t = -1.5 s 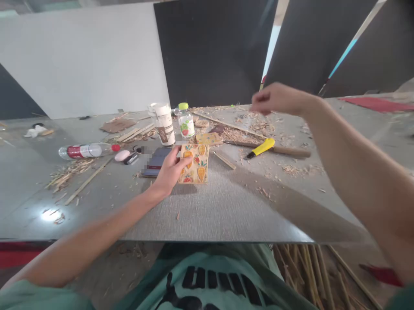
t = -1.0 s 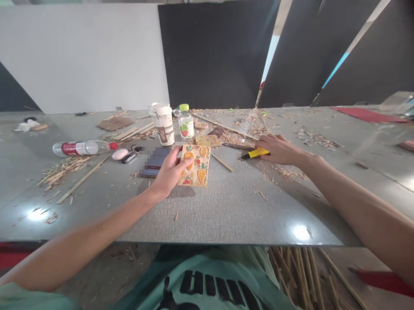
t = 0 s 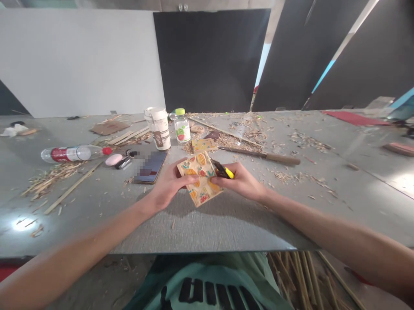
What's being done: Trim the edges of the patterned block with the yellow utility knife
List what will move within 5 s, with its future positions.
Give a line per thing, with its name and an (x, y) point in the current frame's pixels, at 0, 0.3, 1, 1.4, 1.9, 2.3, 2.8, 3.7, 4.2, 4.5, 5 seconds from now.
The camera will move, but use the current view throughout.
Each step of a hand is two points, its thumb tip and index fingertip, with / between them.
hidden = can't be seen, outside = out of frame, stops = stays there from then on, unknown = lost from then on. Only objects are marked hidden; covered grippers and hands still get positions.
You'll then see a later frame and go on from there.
yellow utility knife: (226, 171) (225, 176) (221, 174) (218, 176) (218, 176) (217, 177) (216, 177) (214, 178) (216, 176) (215, 175) (221, 174)
left hand: (202, 176)/(201, 166) (200, 183)/(201, 157) (192, 175)/(190, 160) (191, 176)/(191, 163) (201, 182)/(191, 163) (201, 180)/(192, 166) (200, 179)/(190, 168) (197, 178)/(188, 165) (199, 178)/(188, 165) (196, 176)/(186, 163) (194, 174)/(187, 164)

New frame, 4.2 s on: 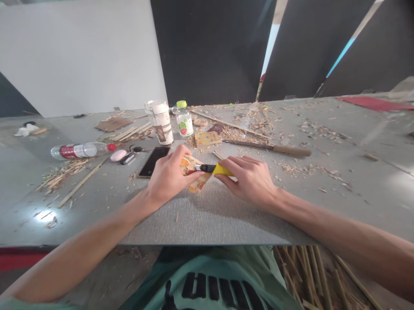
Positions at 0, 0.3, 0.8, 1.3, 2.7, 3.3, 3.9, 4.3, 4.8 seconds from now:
yellow utility knife: (218, 170) (217, 169) (223, 167) (224, 163) (223, 168) (221, 171) stops

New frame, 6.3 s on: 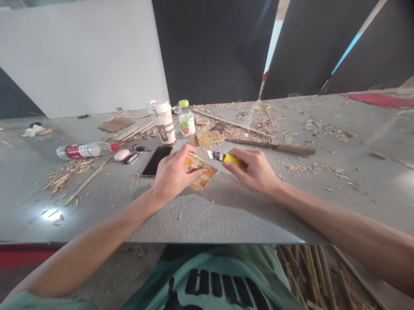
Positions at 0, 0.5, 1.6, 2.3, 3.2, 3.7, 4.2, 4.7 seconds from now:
orange patterned block: (197, 171) (196, 171) (196, 173) (195, 170) (199, 173) (202, 175) (205, 177) (205, 178)
yellow utility knife: (228, 158) (224, 170) (220, 169) (219, 168) (230, 160) (231, 165) stops
left hand: (203, 169)/(195, 157) (198, 169)/(196, 157) (207, 173)/(193, 159) (204, 169)/(190, 157) (202, 165)/(193, 157) (196, 158)/(196, 158) (191, 156)/(196, 157) (186, 149)/(182, 155)
right hand: (224, 162)/(232, 167) (220, 173)/(229, 178) (216, 172)/(226, 172) (214, 171)/(223, 172) (221, 160)/(236, 169) (217, 166)/(233, 176) (220, 163)/(234, 172) (221, 163)/(233, 172)

